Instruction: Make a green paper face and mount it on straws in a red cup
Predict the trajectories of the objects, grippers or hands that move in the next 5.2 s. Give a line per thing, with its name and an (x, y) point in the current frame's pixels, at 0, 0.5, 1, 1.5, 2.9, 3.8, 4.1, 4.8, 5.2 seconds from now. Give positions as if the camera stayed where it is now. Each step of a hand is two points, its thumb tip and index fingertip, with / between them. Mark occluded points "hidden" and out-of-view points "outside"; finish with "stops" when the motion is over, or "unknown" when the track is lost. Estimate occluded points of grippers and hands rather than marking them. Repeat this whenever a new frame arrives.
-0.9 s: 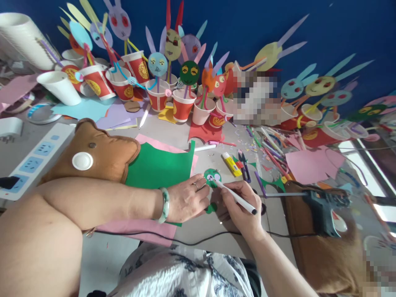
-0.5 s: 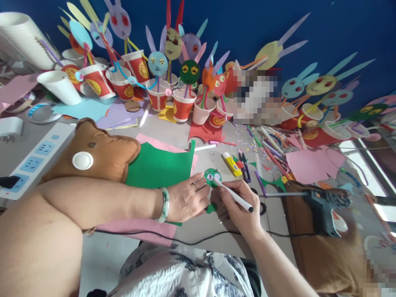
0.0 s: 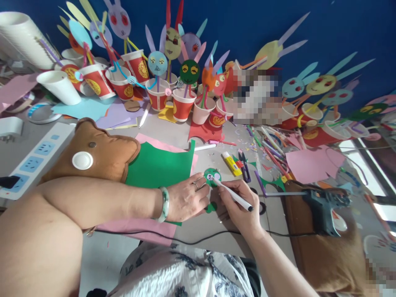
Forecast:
white marker pen with black end: (233, 194) (234, 195) (234, 194) (245, 196) (239, 191) stops
right hand: (222, 188)/(222, 187) (222, 189)/(222, 190) (223, 188)/(224, 188) (230, 186)/(232, 186) (227, 184)/(229, 184) stops

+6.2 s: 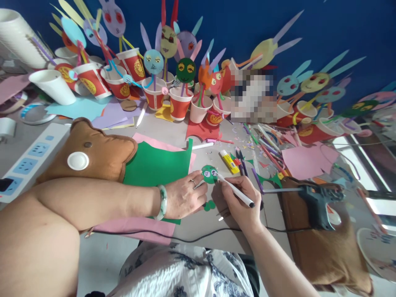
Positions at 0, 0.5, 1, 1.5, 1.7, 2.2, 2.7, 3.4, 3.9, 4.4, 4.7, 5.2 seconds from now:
white marker pen with black end: (235, 190) (237, 191) (236, 190) (284, 200) (295, 210) (274, 177) (247, 179) (236, 179) (231, 180) stops
left hand: (204, 206)/(201, 196) (204, 206)/(201, 196) (205, 205)/(202, 196) (204, 197)/(199, 188) (204, 193)/(199, 185) (204, 194)/(198, 187) (202, 194)/(197, 188) (203, 195)/(200, 188) stops
right hand: (224, 183)/(225, 183) (224, 184)/(225, 184) (223, 184)/(225, 183) (267, 192)/(264, 184) (259, 197)/(264, 190) (250, 170)/(253, 170) (243, 170)/(227, 161) (222, 173)/(222, 173) (218, 175)/(218, 174) stops

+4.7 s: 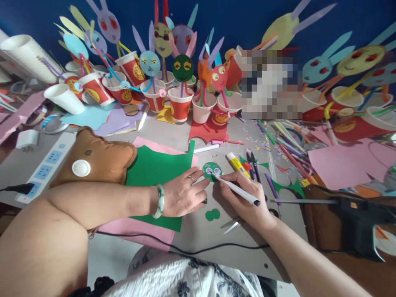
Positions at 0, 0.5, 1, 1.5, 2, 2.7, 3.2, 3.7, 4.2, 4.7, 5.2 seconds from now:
white marker pen with black end: (236, 188) (236, 187) (249, 186) (247, 185) (246, 186) (247, 185) (253, 184) (238, 185) stops
right hand: (221, 182)/(222, 181) (221, 181)/(221, 180) (234, 178)/(234, 179) (232, 178)/(233, 181) (230, 179)/(231, 182) (232, 178)/(233, 181) (235, 176)/(238, 173) (225, 182)/(227, 180) (224, 182)/(225, 180) stops

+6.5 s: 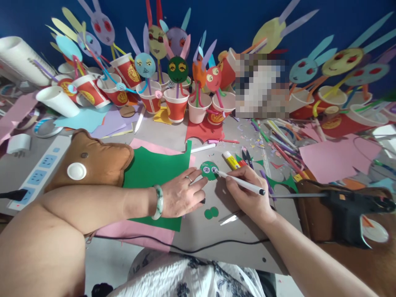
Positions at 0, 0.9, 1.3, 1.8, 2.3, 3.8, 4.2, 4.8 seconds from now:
white marker pen with black end: (241, 181) (244, 182) (254, 179) (256, 178) (250, 178) (244, 178) stops
right hand: (229, 177)/(232, 180) (233, 176)/(235, 180) (239, 171)/(241, 175) (242, 171)/(243, 173) (239, 173)/(238, 175) (235, 175)/(236, 178) stops

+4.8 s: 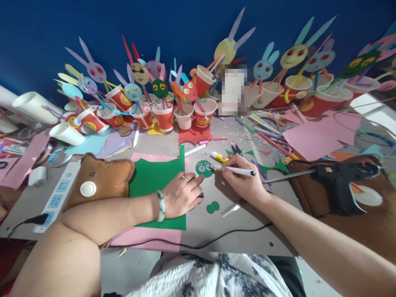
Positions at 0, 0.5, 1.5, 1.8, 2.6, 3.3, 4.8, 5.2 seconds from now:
white marker pen with black end: (233, 170) (232, 170) (227, 174) (233, 170) (227, 173) (238, 167) (230, 177) (231, 178)
right hand: (225, 168)/(225, 170) (223, 169)/(224, 171) (216, 173)/(218, 174) (221, 168)/(223, 169) (216, 171)/(217, 172) (225, 163)/(227, 161) (217, 176)/(219, 177) (218, 176)/(219, 177)

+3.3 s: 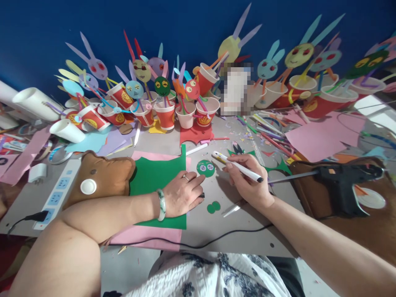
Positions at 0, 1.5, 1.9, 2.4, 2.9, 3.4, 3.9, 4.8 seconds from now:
white marker pen with black end: (240, 167) (231, 178) (232, 178) (233, 179) (233, 179) (232, 180) (230, 181) (230, 183)
right hand: (227, 163)/(229, 162) (218, 176)/(220, 177) (220, 176)/(221, 177) (220, 176)/(221, 177) (220, 176)/(221, 178) (219, 177)/(221, 179) (217, 179)/(220, 180) (217, 180)/(220, 180)

